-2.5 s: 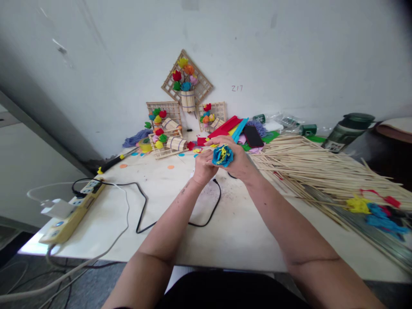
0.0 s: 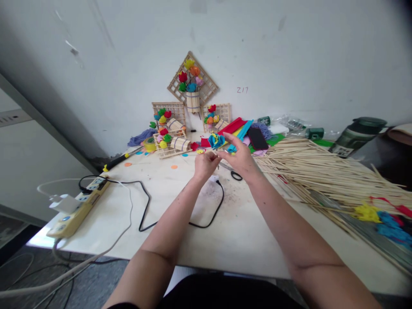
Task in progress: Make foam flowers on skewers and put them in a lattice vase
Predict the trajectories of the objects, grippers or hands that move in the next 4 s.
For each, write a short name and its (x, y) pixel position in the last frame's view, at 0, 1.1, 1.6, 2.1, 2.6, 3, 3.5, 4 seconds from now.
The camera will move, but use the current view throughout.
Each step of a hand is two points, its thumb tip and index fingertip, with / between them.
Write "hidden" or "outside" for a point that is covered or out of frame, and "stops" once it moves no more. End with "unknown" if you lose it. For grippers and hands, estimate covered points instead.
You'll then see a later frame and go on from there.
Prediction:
blue foam flower on a skewer: (216, 142) (190, 135) (157, 134) (154, 147) (154, 150) (155, 150) (155, 149) hidden
left hand: (220, 156)/(216, 163) (201, 149)/(198, 156) (175, 141)/(174, 148) (171, 150)/(170, 152) (172, 153)/(171, 153) (172, 150)/(172, 151) (172, 151)/(171, 149) unknown
right hand: (218, 151)/(221, 133) (224, 159)/(221, 159) (224, 163)/(223, 168) (221, 166)/(222, 170) stops

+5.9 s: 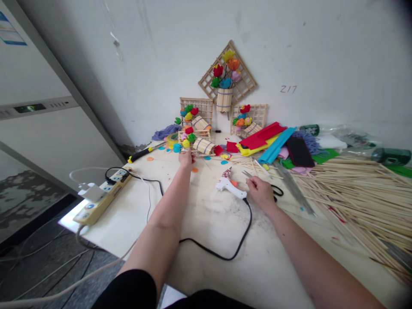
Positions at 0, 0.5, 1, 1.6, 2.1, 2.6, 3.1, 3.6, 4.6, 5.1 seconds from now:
blue foam flower on a skewer: hidden (180, 150) (180, 150) (173, 142) (177, 143) stops
right hand: (247, 180)/(248, 185) (247, 180)/(247, 185) (247, 180)/(247, 185) (247, 180)/(247, 185) (247, 180)/(247, 185) (247, 181)/(247, 185) (247, 180)/(247, 185) (248, 180)/(248, 185) (257, 178)/(253, 179) (261, 172)/(259, 180)

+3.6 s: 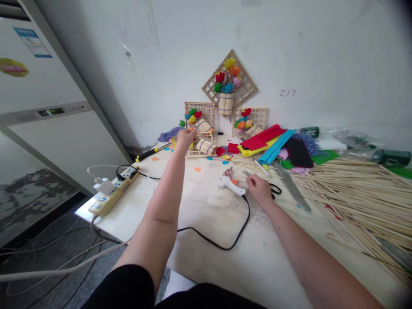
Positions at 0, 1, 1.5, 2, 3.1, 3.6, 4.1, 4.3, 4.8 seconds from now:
right hand: (247, 178)/(248, 184) (256, 176)/(252, 177) (260, 170)/(258, 178) (233, 189)/(243, 188) (235, 188)/(237, 182) (233, 191)/(233, 184) (235, 188)/(237, 184) stops

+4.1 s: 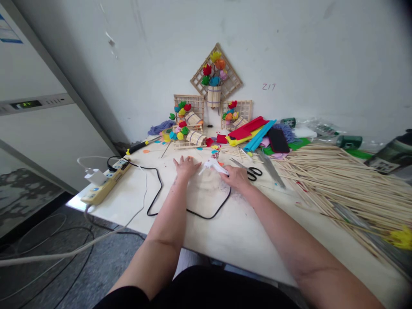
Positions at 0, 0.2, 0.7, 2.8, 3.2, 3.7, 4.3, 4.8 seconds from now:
blue foam flower on a skewer: (173, 136) (173, 136) (173, 136) (173, 136) (172, 135) (158, 127) (157, 104) (179, 109)
white hot glue gun: (214, 165) (216, 163) (217, 163) (221, 156) (217, 155) (199, 162) (171, 163) (178, 164)
left hand: (200, 163)/(193, 159) (193, 160)/(192, 160) (191, 160)/(187, 159) (171, 146)/(168, 143) (168, 151)/(168, 150) (160, 140)/(161, 141) (165, 120)/(166, 122) (186, 126)/(188, 126)
right hand: (222, 173)/(224, 169) (223, 171)/(225, 168) (223, 172)/(226, 168) (226, 167)/(231, 166) (224, 169)/(228, 169) (210, 172)/(213, 169) (179, 172)/(184, 169) (195, 161)/(196, 164)

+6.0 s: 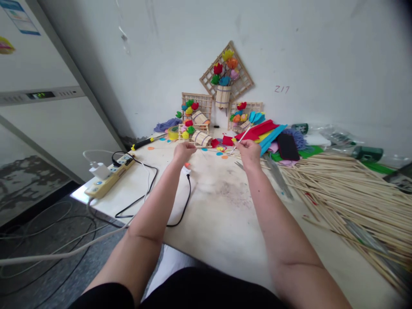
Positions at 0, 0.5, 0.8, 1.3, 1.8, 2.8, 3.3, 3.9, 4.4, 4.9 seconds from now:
blue foam flower on a skewer: (256, 119) (248, 119) (249, 119) (248, 118) (244, 123) (235, 126) (231, 129) (240, 126) (251, 125) (237, 129)
white hot glue gun: (187, 168) (183, 165) (170, 167) stops
left hand: (197, 150)/(195, 150) (190, 169)/(183, 172) (178, 171)/(167, 174) (212, 139)/(210, 147) (223, 152)/(230, 160) (222, 154)/(230, 158) (228, 160)/(229, 163) (230, 158)/(232, 154) (225, 155)/(228, 159) (226, 155)/(229, 158)
right hand: (235, 142)/(237, 145) (230, 143)/(233, 146) (231, 143)/(233, 147) (231, 142)/(233, 146) (229, 144)/(233, 148) (224, 150)/(230, 153) (226, 148)/(227, 152) (232, 146)/(233, 150) (237, 142)/(241, 148) (230, 148)/(231, 153)

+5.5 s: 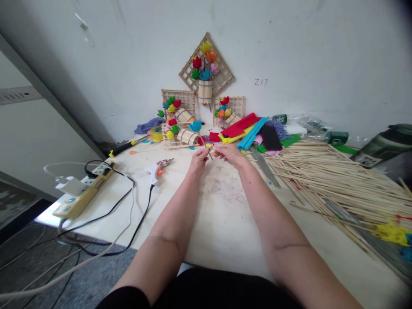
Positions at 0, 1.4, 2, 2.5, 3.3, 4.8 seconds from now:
right hand: (215, 148)/(214, 153) (210, 148)/(207, 158) (206, 156)/(208, 159) (206, 156)/(210, 160) stops

